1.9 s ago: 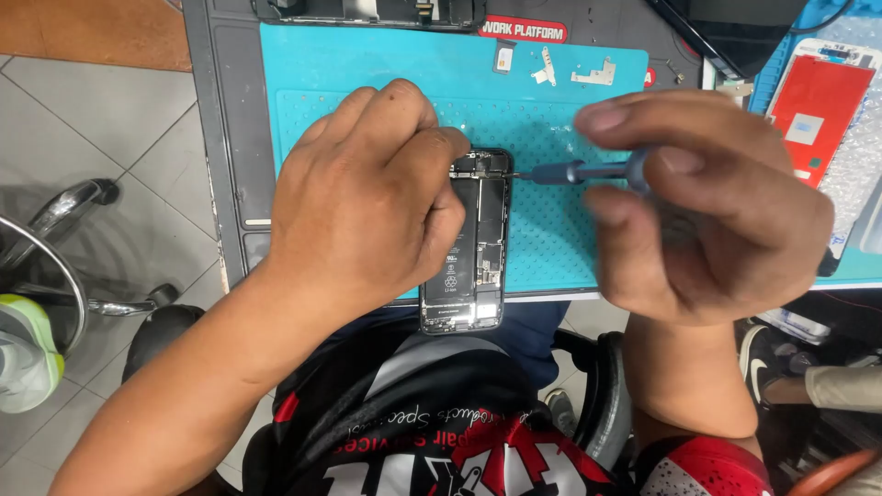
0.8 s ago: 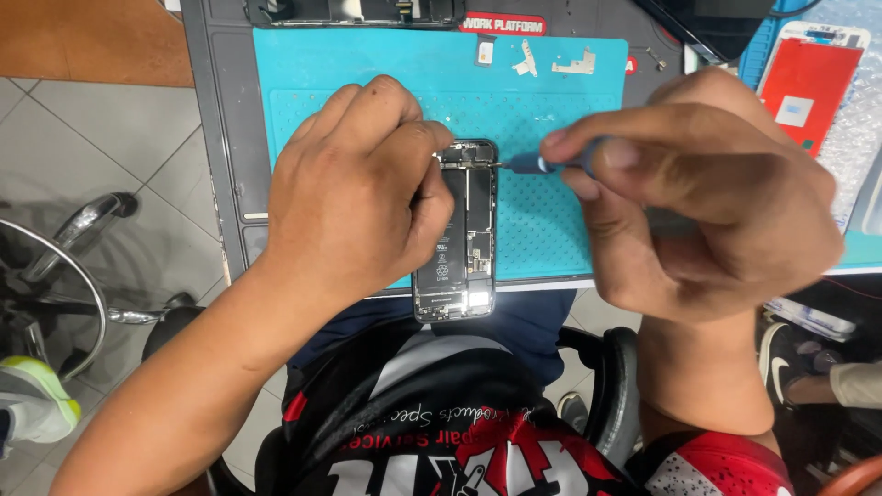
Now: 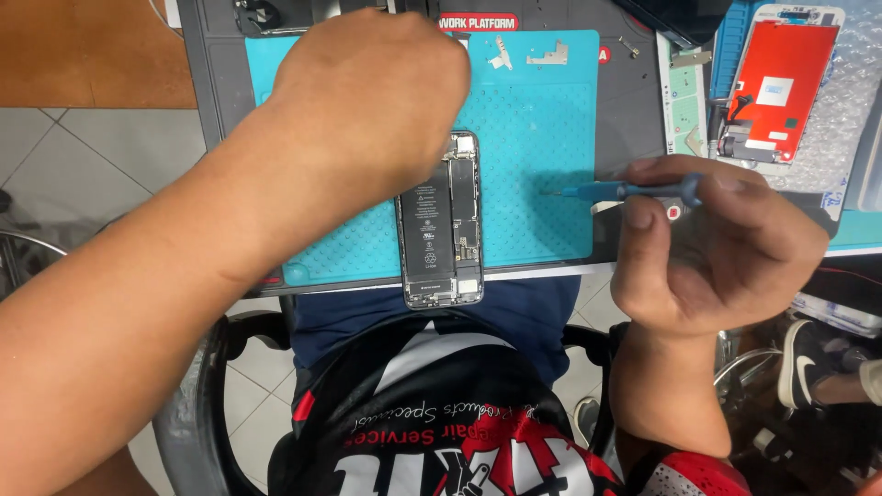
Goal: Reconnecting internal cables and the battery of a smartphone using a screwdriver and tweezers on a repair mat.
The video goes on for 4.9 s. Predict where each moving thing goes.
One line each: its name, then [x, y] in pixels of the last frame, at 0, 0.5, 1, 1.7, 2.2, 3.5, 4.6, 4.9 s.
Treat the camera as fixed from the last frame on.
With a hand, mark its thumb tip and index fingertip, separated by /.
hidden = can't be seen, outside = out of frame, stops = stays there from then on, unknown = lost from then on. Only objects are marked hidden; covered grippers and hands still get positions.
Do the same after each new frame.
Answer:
blue precision screwdriver: [627, 190] [618, 182] [559, 230] [558, 241] [550, 242] [477, 280] stops
left hand: [401, 115]/[407, 115] [425, 166]/[398, 177] [415, 201]/[412, 211] [426, 207]/[415, 208] [430, 210]/[424, 203] [402, 214]/[419, 190] [371, 231]/[425, 124] [371, 224]/[419, 121]
right hand: [647, 200]/[720, 195] [603, 193]/[715, 174] [546, 232]/[661, 244] [571, 272]/[670, 270] [545, 255]/[656, 269] [450, 304]/[489, 300] [490, 303]/[504, 311] [495, 303]/[514, 313]

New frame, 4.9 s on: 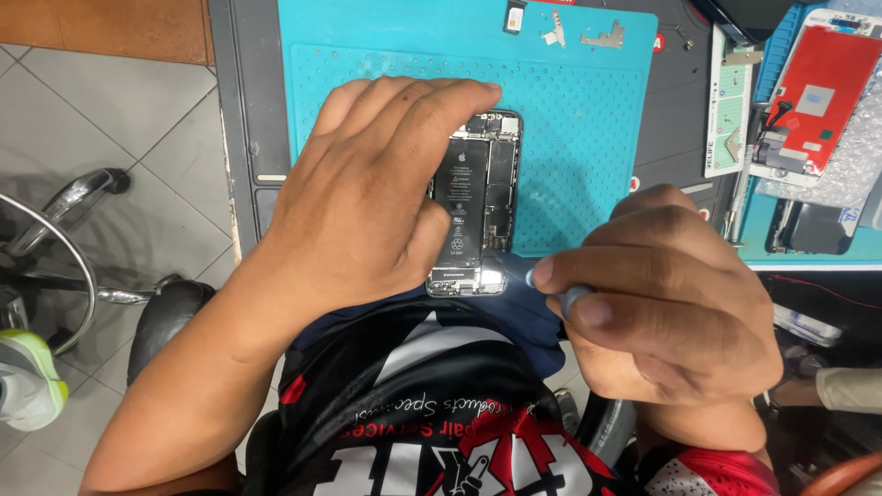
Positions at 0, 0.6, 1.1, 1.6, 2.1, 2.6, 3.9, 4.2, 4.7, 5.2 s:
blue precision screwdriver: [532, 277] [713, 187] [697, 110] [697, 102] [683, 145] stops
opened smartphone body with battery: [474, 204] [487, 199] [508, 192] [507, 189] [496, 191] [492, 198] [519, 201] [525, 193] [532, 191] [513, 188]
black phone display assembly: outside outside outside outside outside outside outside [393, 50] [531, 121] outside
left hand: [412, 208]/[484, 99] [455, 184]/[476, 146] [488, 194]/[498, 134] [476, 189]/[499, 133] [444, 169]/[476, 150] [361, 15]/outside [330, 92]/outside [343, 131]/[298, 6] [488, 158]/outside [264, 6]/outside
right hand: [559, 305]/[585, 318] [721, 173]/[765, 161] [699, 121]/[711, 111] [705, 107]/[717, 112] [490, 307]/[525, 260] [502, 297]/[530, 268] [533, 266]/[565, 179] [554, 263]/[565, 169] [624, 142]/[646, 99] [521, 261]/[575, 176]

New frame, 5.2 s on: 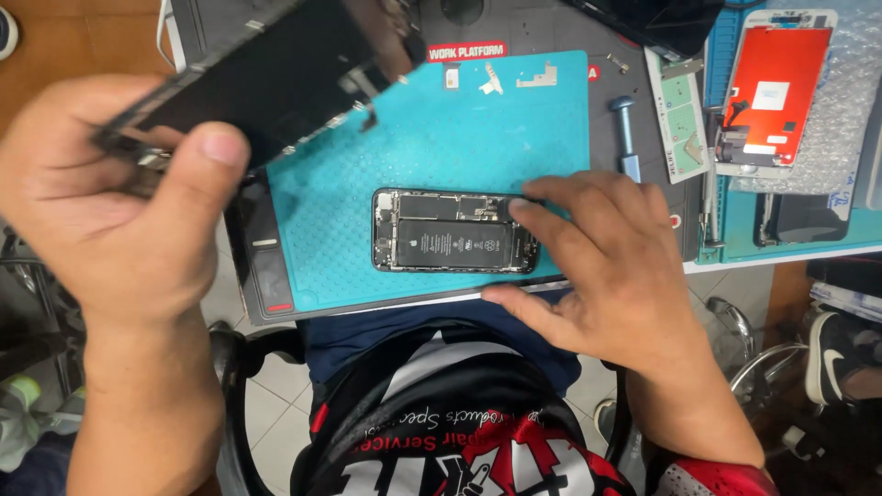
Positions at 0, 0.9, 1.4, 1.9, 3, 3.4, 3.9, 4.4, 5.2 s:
opened smartphone body with battery: [455, 231] [443, 231] [449, 228] [451, 229] [424, 227] [411, 232] [418, 233] [419, 229] [441, 230]
black phone display assembly: [269, 80] [339, 110] [359, 123] stops
left hand: [224, 125]/[182, 110] [299, 163]/[265, 150] [321, 168]/[286, 152] [319, 168]/[285, 149] [321, 168]/[291, 157] [322, 170]/[293, 156] [323, 170]/[294, 156] [324, 173]/[295, 155] [327, 168]/[298, 150]
right hand: [481, 292]/[518, 210] [499, 271]/[461, 214] [496, 268]/[488, 216] [496, 272]/[481, 221] [423, 300]/[387, 230] [421, 289]/[376, 218] [414, 291]/[381, 233] [413, 293]/[376, 224] [435, 274]/[435, 213]

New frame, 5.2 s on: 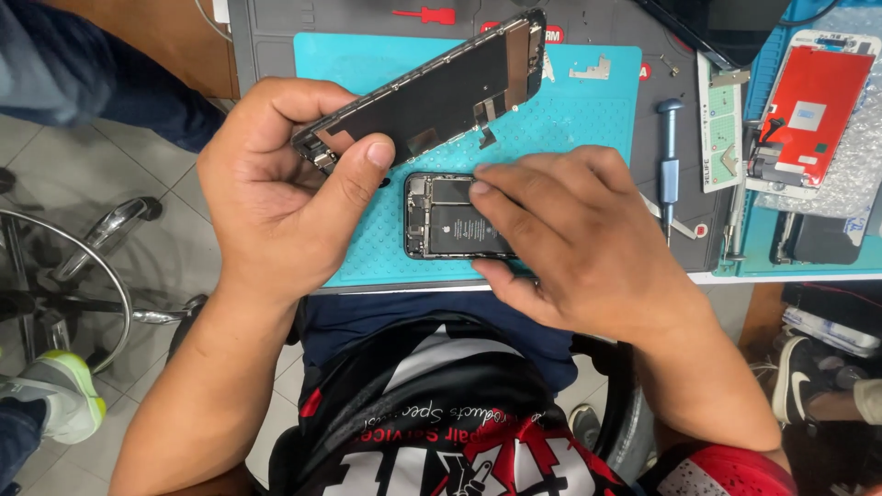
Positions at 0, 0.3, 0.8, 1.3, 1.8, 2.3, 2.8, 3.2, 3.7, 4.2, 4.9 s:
blue precision screwdriver: [670, 172] [670, 172] [670, 172] [670, 172] [670, 172] [669, 141] [733, 138] [488, 204] [433, 206] [409, 215] [411, 211]
black phone display assembly: [425, 96] [423, 95] [421, 92] [421, 92] [417, 89] [416, 88] [413, 90] [379, 84] [367, 82] stops
left hand: [382, 135]/[353, 113] [379, 136]/[350, 113] [381, 132]/[350, 113] [378, 133]/[350, 111] [378, 129]/[344, 108] [375, 130]/[342, 109] [372, 129]/[343, 106] [348, 116]/[318, 97] [338, 113]/[314, 92] stops
right hand: [470, 259]/[480, 195] [491, 250]/[475, 198] [494, 237]/[476, 195] [497, 236]/[477, 193] [479, 264]/[474, 208] [685, 155]/[694, 146] [726, 126]/[748, 140] [484, 218]/[587, 201] [440, 228]/[474, 193] [404, 236]/[431, 224] [447, 211]/[446, 208]

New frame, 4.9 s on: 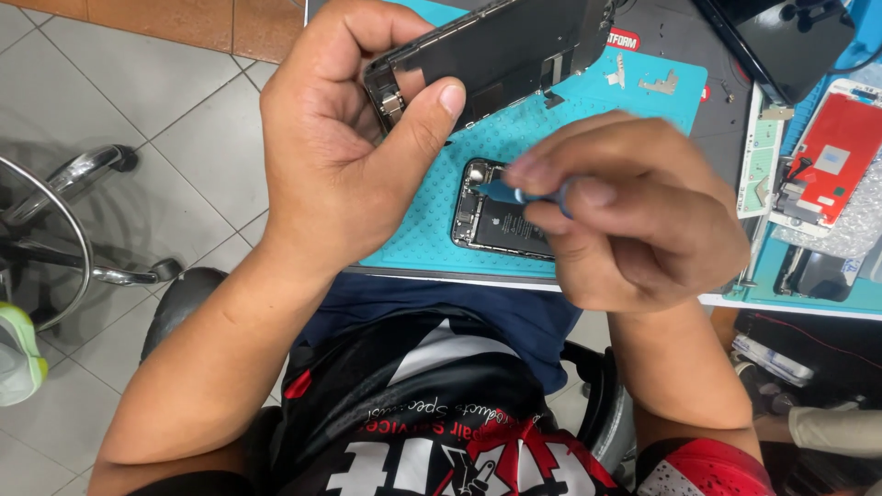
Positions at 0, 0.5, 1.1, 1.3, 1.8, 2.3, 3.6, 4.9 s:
blue precision screwdriver: [521, 194] [533, 197] [535, 189] [540, 184] [546, 179] [616, 159] [815, 196] [776, 210]
black phone display assembly: [493, 58] [491, 56] [490, 57] [492, 56] [489, 57] [431, 51] [448, 91] [441, 72]
metal tweezers: [708, 228] [708, 228] [708, 228] [708, 228] [708, 228] [708, 228] [708, 228] [674, 290]
left hand: [454, 79]/[429, 55] [454, 79]/[431, 52] [456, 83]/[431, 52] [454, 81]/[433, 54] [454, 81]/[428, 52] [398, 62]/[381, 3] [413, 196]/[382, 44] [484, 253]/[499, 132]
right hand: [551, 200]/[576, 196] [523, 219]/[595, 197] [537, 202]/[604, 192] [528, 206]/[604, 163] [576, 184]/[636, 147] [637, 153]/[752, 109] [812, 203]/[846, 201] [663, 259]/[682, 245]

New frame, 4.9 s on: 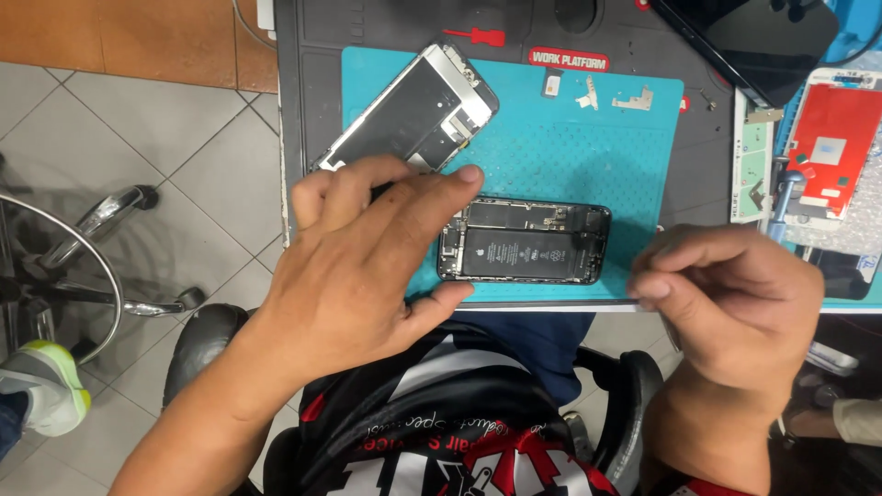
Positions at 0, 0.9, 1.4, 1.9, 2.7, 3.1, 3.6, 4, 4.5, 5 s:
opened smartphone body with battery: [524, 241] [538, 232] [541, 233] [538, 232] stops
metal tweezers: [661, 311] [530, 336] [518, 345] [511, 348] [505, 346] [508, 337] [509, 333] [509, 333] [525, 299] [536, 305]
left hand: [467, 286]/[461, 179] [498, 296]/[476, 204] [500, 292]/[475, 203] [498, 278]/[477, 202] [491, 291]/[479, 201] [492, 297]/[477, 202] [492, 288]/[478, 202] [492, 292]/[479, 203] [494, 292]/[478, 203] [484, 306]/[478, 201]
right hand: [646, 282]/[666, 266] [483, 298]/[476, 286] [482, 294]/[472, 282] [477, 291]/[469, 280] [477, 294]/[471, 281] [469, 291]/[473, 285] [467, 288]/[472, 286] [469, 290]/[473, 287] [474, 274]/[482, 272] [483, 284]/[501, 281]

